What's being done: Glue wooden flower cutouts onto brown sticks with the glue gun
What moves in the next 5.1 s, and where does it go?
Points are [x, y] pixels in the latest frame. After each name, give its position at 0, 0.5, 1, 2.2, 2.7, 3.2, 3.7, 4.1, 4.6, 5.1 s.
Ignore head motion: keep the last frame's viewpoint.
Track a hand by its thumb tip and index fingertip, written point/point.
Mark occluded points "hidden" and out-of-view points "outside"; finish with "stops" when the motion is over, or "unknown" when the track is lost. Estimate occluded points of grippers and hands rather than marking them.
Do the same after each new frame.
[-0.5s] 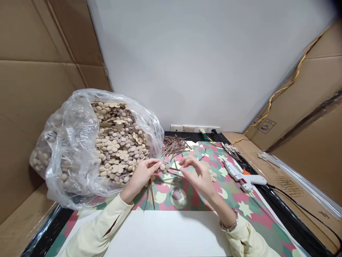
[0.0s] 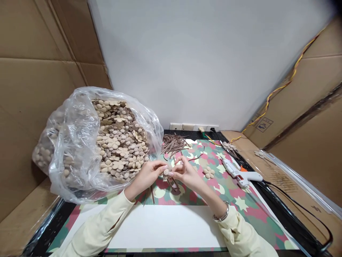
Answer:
wooden flower with brown stick stems: [152, 191] [152, 191] [152, 191] [152, 191] [152, 191] [152, 191] [152, 191] [143, 178] [158, 176] [161, 175]
left hand: [167, 166]/[171, 169] [168, 167]/[171, 170] [172, 167]/[174, 162] [172, 180]/[172, 184] [163, 187]/[160, 194] [149, 177]/[152, 178] [145, 165]/[148, 163] [153, 173]/[152, 176] [164, 169]/[163, 170] [163, 169]/[164, 171]
right hand: [170, 172]/[177, 166] [170, 175]/[178, 167] [175, 173]/[180, 160] [177, 171]/[181, 156] [173, 169]/[176, 156] [173, 167]/[177, 156] [175, 163]/[179, 153] [177, 166]/[178, 155] [179, 169]/[175, 160] [178, 170]/[178, 154]

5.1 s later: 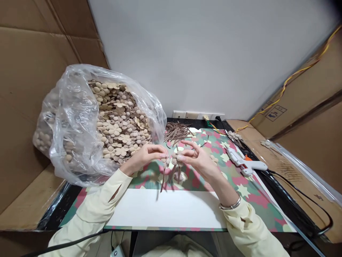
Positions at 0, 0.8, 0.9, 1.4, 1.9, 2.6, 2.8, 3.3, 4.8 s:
wooden flower with brown stick stems: [175, 159] [173, 158] [175, 157] [272, 141] [234, 132] hidden hidden hidden hidden
wooden flower with brown stick stems: [166, 161] [162, 158] [163, 158] [157, 158] [159, 158] [161, 158] stops
small bunch of brown sticks: hidden hidden hidden hidden hidden hidden [176, 139] [175, 152] [182, 173]
left hand: [166, 156]/[167, 158] [159, 151]/[161, 153] [159, 151]/[161, 152] [158, 148]/[158, 153] unknown
right hand: [182, 157]/[181, 142] [176, 156]/[177, 143] [178, 156]/[178, 142] [276, 139]/[275, 129] [238, 124]/[240, 120] [204, 133]/[205, 137] [184, 140]/[180, 142] [179, 145]/[178, 149] [183, 159]/[179, 163]

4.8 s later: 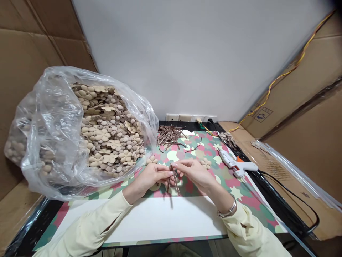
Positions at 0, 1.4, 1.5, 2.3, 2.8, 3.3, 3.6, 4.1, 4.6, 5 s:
wooden flower cutout: [205, 163] [205, 163] [205, 163] [196, 166] [193, 169] stops
small bunch of brown sticks: [174, 179] [207, 178] [222, 182] [207, 184] [206, 187] [204, 186] [205, 186] [206, 183] [203, 181] [202, 182]
left hand: [174, 173]/[177, 178] [182, 164]/[183, 166] [192, 159]/[190, 163] [201, 160]/[198, 163] [198, 162]/[195, 166] [199, 166]/[196, 168] [201, 171]/[200, 171] [200, 168]/[198, 171] [200, 169]/[198, 170] [201, 170]/[199, 172]
right hand: [175, 165]/[171, 169] [205, 168]/[203, 169] [220, 170]/[218, 170] [208, 171]/[204, 165] [204, 173]/[205, 171] [200, 172]/[207, 171] [201, 171]/[207, 171] [205, 172]/[211, 170] [202, 172]/[204, 167] [204, 171]/[200, 177]

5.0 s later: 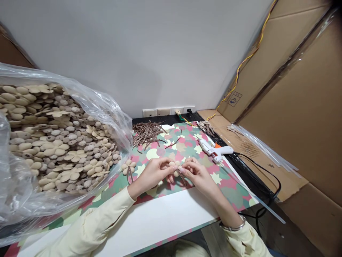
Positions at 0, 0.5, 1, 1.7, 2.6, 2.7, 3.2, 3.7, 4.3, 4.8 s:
wooden flower cutout: [175, 166] [175, 167] [174, 166] [176, 169] [175, 168] [176, 166] [173, 170] [167, 165] [171, 172] [170, 170]
small bunch of brown sticks: [181, 178] [180, 179] [185, 173] [185, 176] [184, 174] [184, 172] [181, 178] [169, 178] [173, 186] [172, 185]
left hand: [178, 167]/[178, 169] [179, 170]/[178, 172] [179, 168]/[178, 170] [180, 171]/[180, 174] [178, 169]/[179, 170] [176, 163]/[177, 165] [176, 165]/[175, 174] [169, 163]/[170, 166] [175, 171]/[178, 166] [173, 167]/[176, 162]
right hand: [181, 168]/[180, 174] [184, 165]/[181, 171] [182, 174]/[184, 159] [182, 173]/[185, 155] [181, 175]/[186, 153] [182, 172]/[191, 150] [181, 178]/[179, 165] [184, 169]/[182, 172] [176, 173]/[174, 179] [175, 175]/[181, 159]

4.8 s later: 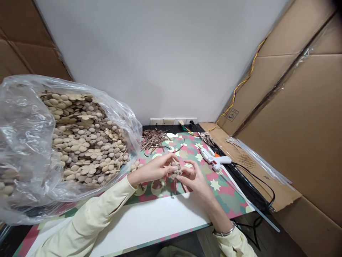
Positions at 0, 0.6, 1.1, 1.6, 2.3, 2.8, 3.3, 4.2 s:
wooden flower cutout: [176, 170] [174, 168] [169, 155] [175, 167] [204, 134] hidden hidden hidden
small bunch of brown sticks: [177, 183] [175, 181] [173, 169] [175, 183] [206, 140] hidden hidden hidden
left hand: [179, 167]/[181, 164] [178, 165]/[179, 164] [170, 153]/[173, 149] [178, 164]/[179, 156] [168, 149]/[168, 147] [169, 152]/[171, 153] [169, 153]/[173, 157] [176, 161]/[181, 163]
right hand: [180, 175]/[185, 163] [179, 173]/[186, 162] [187, 177]/[194, 165] [178, 169]/[191, 148] [204, 130]/[212, 120] [196, 148]/[187, 144] [180, 158]/[172, 155] [179, 158]/[174, 146]

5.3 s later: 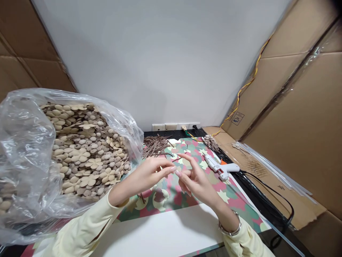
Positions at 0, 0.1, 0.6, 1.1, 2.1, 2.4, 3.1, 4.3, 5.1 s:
left hand: [175, 168]/[176, 174] [177, 170]/[176, 179] [174, 164]/[169, 175] [175, 162]/[169, 174] [169, 177]/[168, 183] [167, 169]/[165, 175] [169, 183]/[173, 187] [167, 162]/[169, 165] [159, 187]/[166, 189]
right hand: [179, 172]/[178, 156] [179, 172]/[177, 157] [184, 171]/[179, 162] [187, 169]/[190, 164] [180, 174]/[184, 167] [182, 172]/[185, 166] [179, 173]/[182, 167] [180, 179]/[177, 169] [179, 175]/[180, 166]

